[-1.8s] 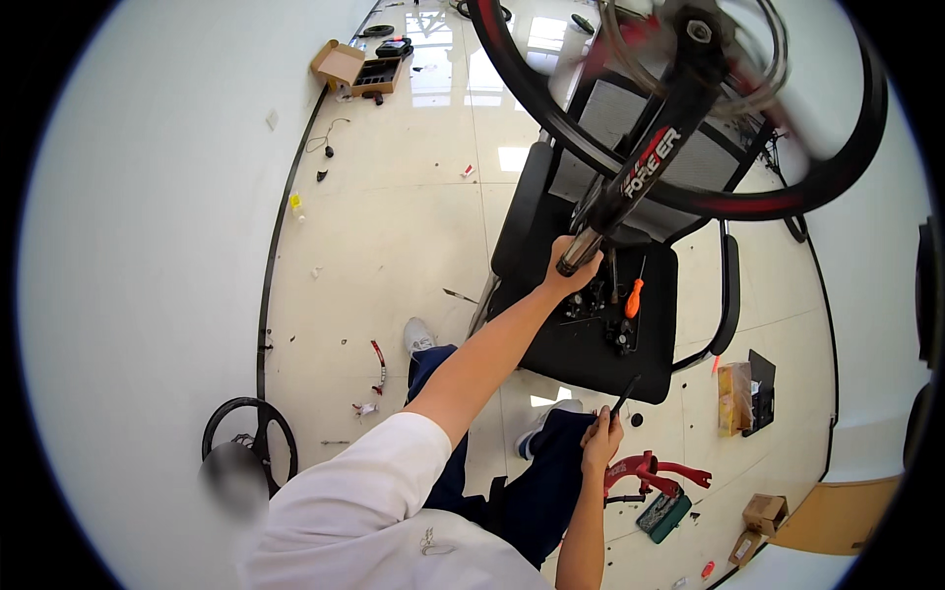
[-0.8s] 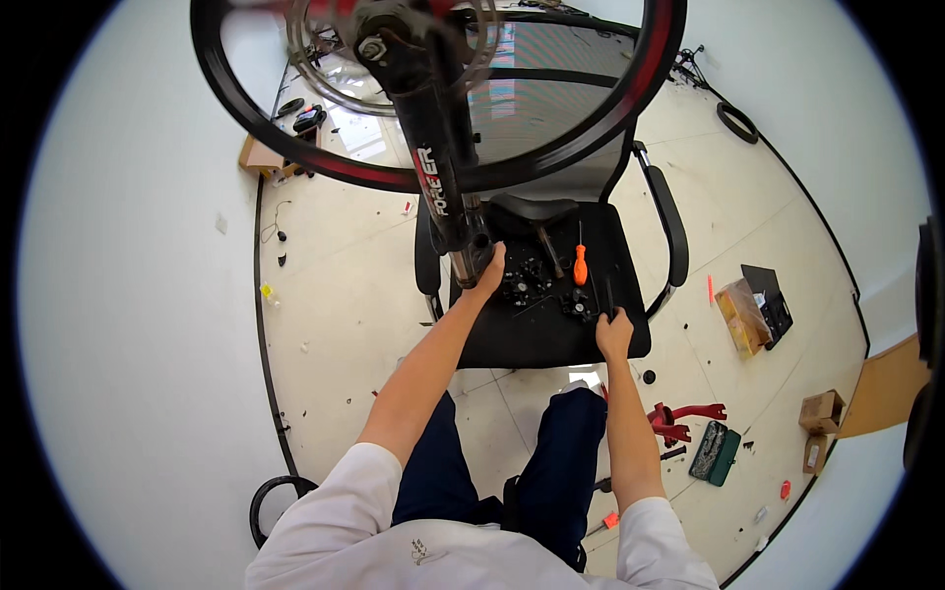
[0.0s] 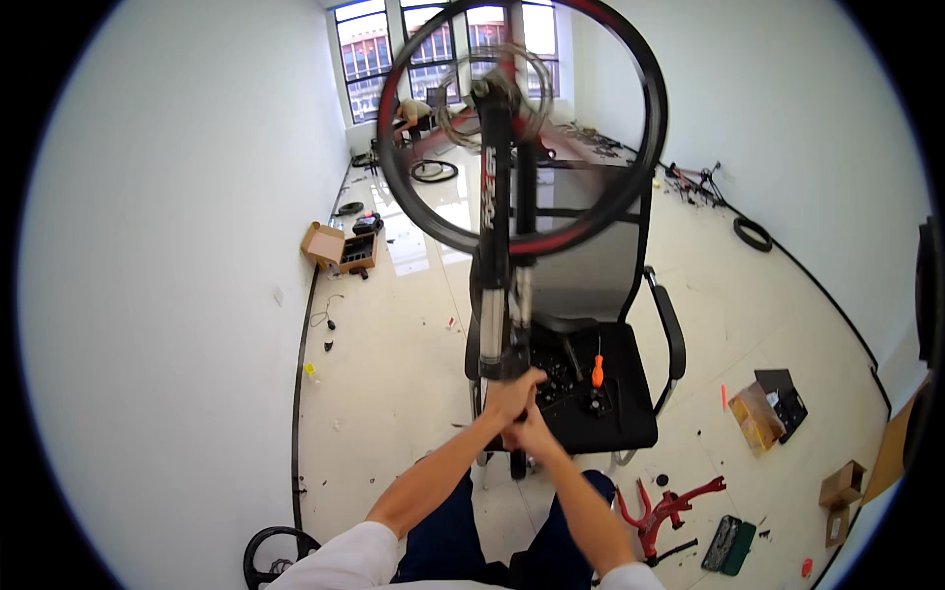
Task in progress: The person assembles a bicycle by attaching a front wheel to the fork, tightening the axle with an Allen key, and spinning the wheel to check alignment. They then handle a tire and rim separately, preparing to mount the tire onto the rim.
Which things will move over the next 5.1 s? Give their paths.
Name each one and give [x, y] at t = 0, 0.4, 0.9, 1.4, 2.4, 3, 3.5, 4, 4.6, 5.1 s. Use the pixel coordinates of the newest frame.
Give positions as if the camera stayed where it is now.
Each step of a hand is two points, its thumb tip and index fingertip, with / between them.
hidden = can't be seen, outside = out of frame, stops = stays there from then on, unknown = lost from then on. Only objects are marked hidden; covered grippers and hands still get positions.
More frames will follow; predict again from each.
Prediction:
black bicycle fork with three-spoke wheel: [509, 184] [519, 199] [447, 173] [387, 282] [450, 290] [454, 288] [474, 316] [493, 325] [474, 295] [530, 254]
left hand: [541, 372]/[530, 386] [553, 406]/[553, 407] [515, 406]/[506, 419] [454, 484]/[449, 493] [471, 495]/[464, 501] [472, 497]/[466, 501] [482, 501]/[474, 504] [487, 508]/[482, 509] [476, 504]/[472, 508] [491, 494]/[483, 491]
right hand: [499, 425]/[501, 423] [521, 431]/[528, 427] [476, 442]/[484, 439] [648, 358]/[597, 341] outside/[718, 80] [709, 461]/[694, 447] [751, 322]/[732, 311] [835, 171]/[782, 173] [521, 532]/[520, 528] [444, 522]/[444, 509]

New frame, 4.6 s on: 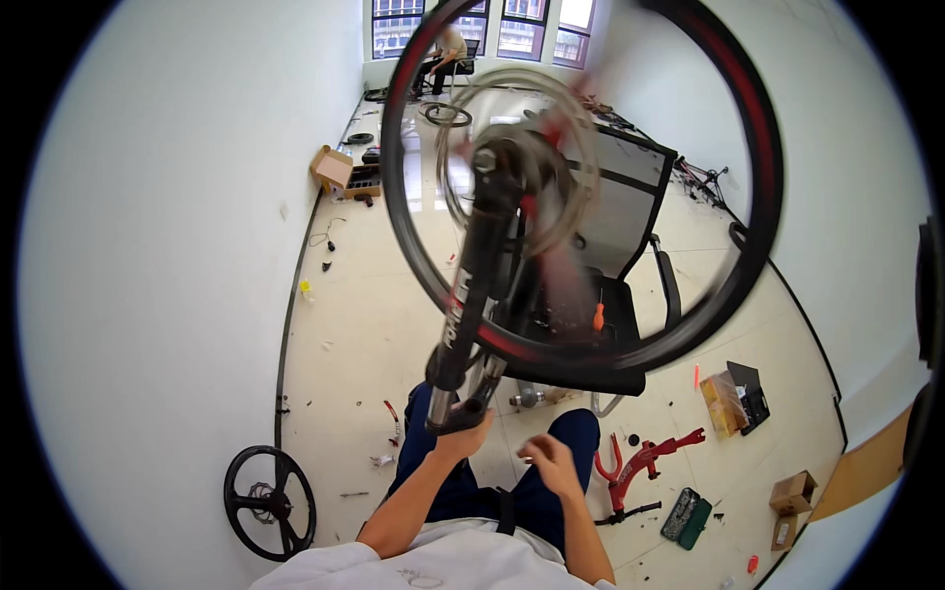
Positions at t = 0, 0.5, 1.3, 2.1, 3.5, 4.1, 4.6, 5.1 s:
black bicycle fork with three-spoke wheel: [517, 214] [570, 189] [498, 179] [481, 187] [517, 180] [547, 191] [568, 198] [561, 195]
large black Allen key: hidden hidden hidden hidden [636, 381] [647, 409] [665, 443] [707, 393]
left hand: [490, 414]/[484, 418] [508, 403]/[498, 400] [476, 381]/[467, 387] [475, 383]/[466, 390] [470, 373]/[465, 375] [479, 376]/[472, 381] stops
right hand: [525, 448]/[523, 446] [449, 436]/[450, 422] [726, 301]/[687, 281] [628, 362]/[625, 368] [628, 403]/[624, 403] [669, 433]/[670, 422] [697, 465]/[693, 459] [757, 415]/[762, 418]

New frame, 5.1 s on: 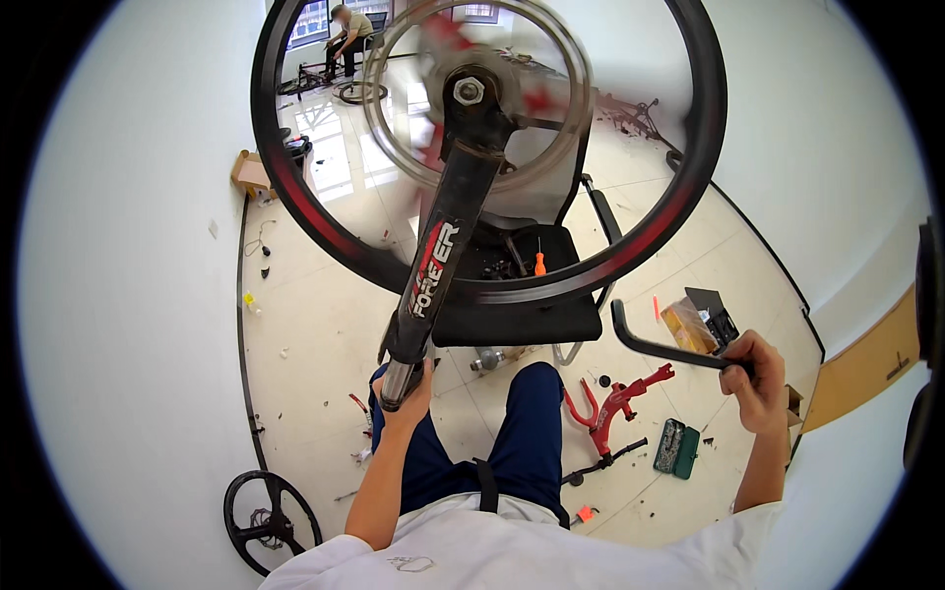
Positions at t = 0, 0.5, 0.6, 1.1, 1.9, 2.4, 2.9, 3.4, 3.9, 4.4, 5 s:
black bicycle fork with three-spoke wheel: [474, 155] [449, 151] [438, 150] [352, 152] [285, 153] [215, 161] [248, 205] [310, 248] [298, 127] [299, 76] [298, 123]
large black Allen key: [666, 351] [645, 308] [615, 315] [565, 302] [564, 305] [564, 305] [564, 305] [564, 305] hidden hidden hidden
left hand: [427, 362]/[419, 367] [419, 361]/[413, 368] [417, 362]/[410, 368] [399, 362]/[395, 368] [389, 351]/[388, 365] [385, 359]/[381, 372] [383, 341]/[379, 355] [397, 356]/[392, 363] [342, 243]/[334, 257] [298, 173]/[290, 192] [292, 172]/[288, 178]
right hand: [727, 367]/[733, 369] [677, 344]/[674, 347] [633, 337]/[630, 344] [566, 314]/[572, 316] [384, 417]/[396, 423] [386, 414]/[405, 418] [384, 403]/[396, 404] [396, 418]/[409, 423] [323, 368]/[338, 382] [308, 191]/[301, 209] [273, 165]/[272, 176]

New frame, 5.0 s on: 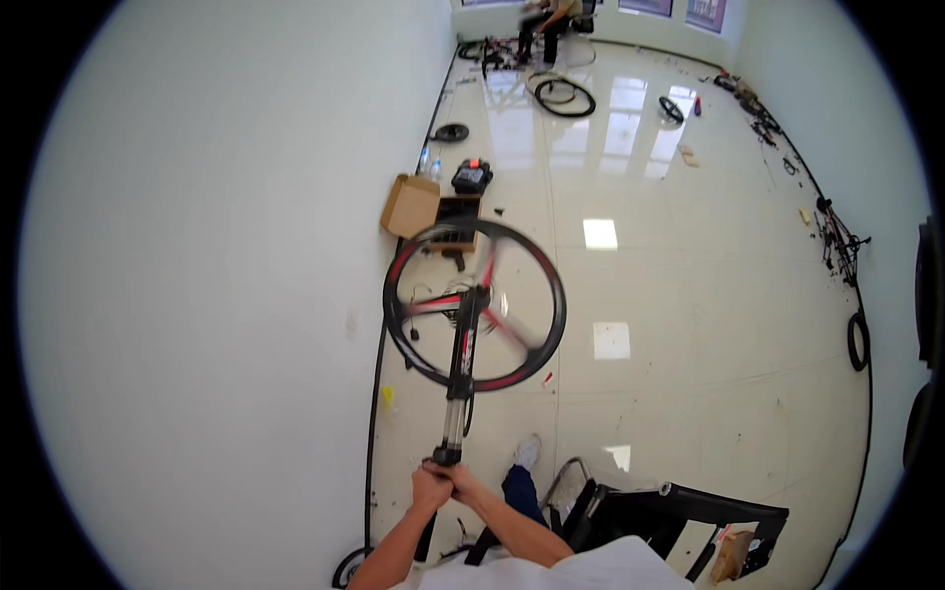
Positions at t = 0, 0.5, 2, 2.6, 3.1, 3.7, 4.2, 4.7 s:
black bicycle fork with three-spoke wheel: [468, 332] [530, 106] [554, 154] [551, 159] [550, 162] [551, 163] [540, 172] [505, 162]
left hand: [448, 474]/[444, 472] [483, 315]/[474, 313] [519, 192]/[510, 195] [516, 184]/[511, 188] [515, 188]/[509, 192] [514, 192]/[509, 194] [503, 202]/[494, 201] [481, 199]/[474, 197]
right hand: [426, 466]/[425, 462] [458, 288]/[453, 284] [527, 191]/[531, 197] [521, 197]/[524, 202] [520, 198]/[524, 202] [522, 198]/[524, 202] [504, 200]/[508, 205] [466, 204]/[474, 207]

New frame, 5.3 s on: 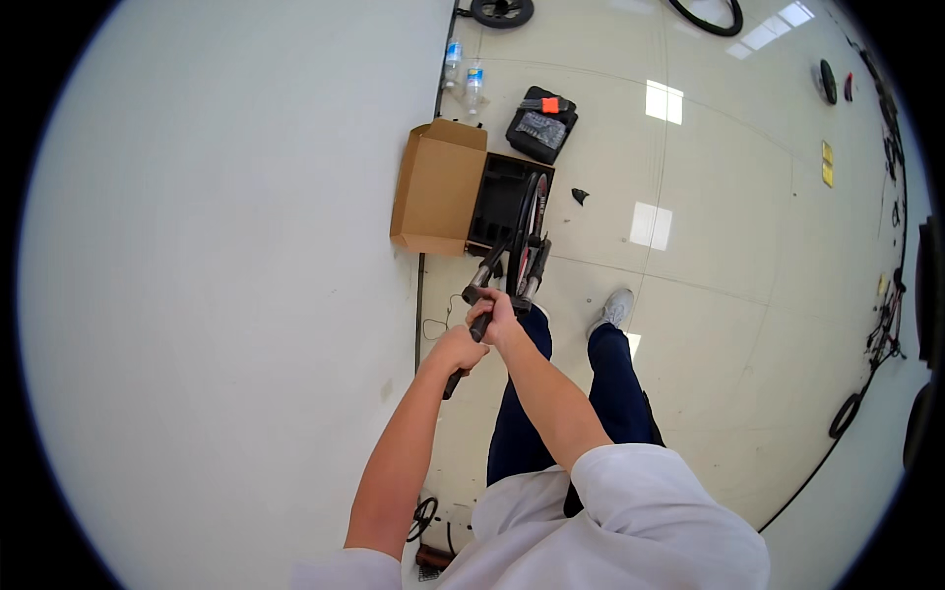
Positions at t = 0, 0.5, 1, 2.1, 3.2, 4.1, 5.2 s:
black bicycle fork with three-spoke wheel: [514, 258] [505, 224] [493, 210] [467, 201] stops
left hand: [484, 353]/[471, 360] [456, 300]/[440, 305] [468, 275]/[452, 284] [375, 199]/[353, 203] [467, 261]/[467, 275] [527, 298]/[530, 314] outside
right hand: [480, 290]/[491, 301] [462, 241]/[473, 254] [459, 231]/[471, 241] [422, 197]/[411, 217] [724, 291]/[718, 312] [762, 145]/[756, 159] [796, 117]/[791, 122]

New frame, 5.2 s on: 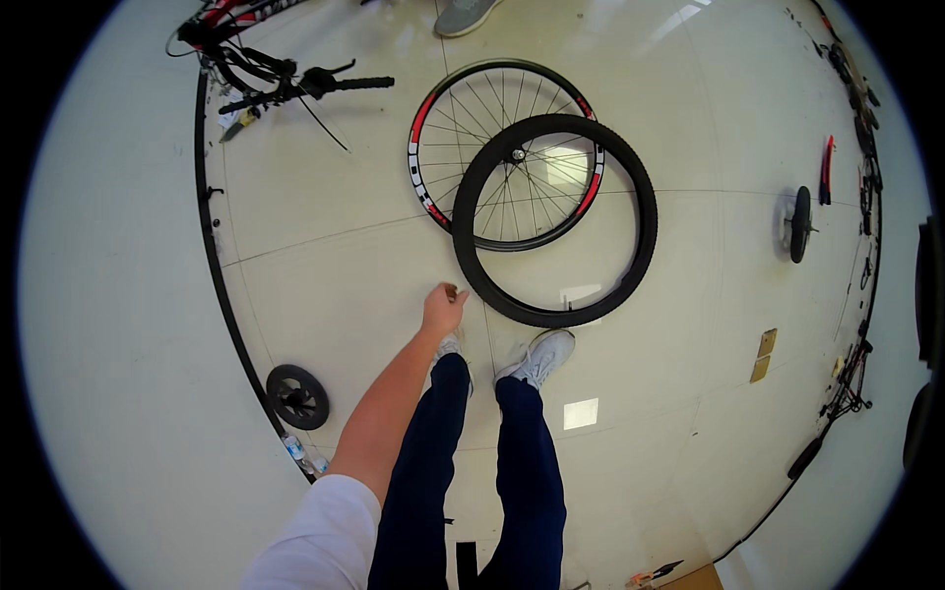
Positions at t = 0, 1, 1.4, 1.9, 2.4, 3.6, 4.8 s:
black knobby bicycle tire: [555, 220] [607, 205] [607, 311] [566, 469] [689, 469] hidden outside
left hand: [461, 291]/[447, 289] [610, 232]/[587, 223] [756, 461]/[738, 379] outside outside [346, 545]/[350, 531] [339, 531]/[341, 517]
right hand: outside outside [610, 550]/[594, 546] [828, 485]/[785, 519] [763, 548]/[745, 560] unknown

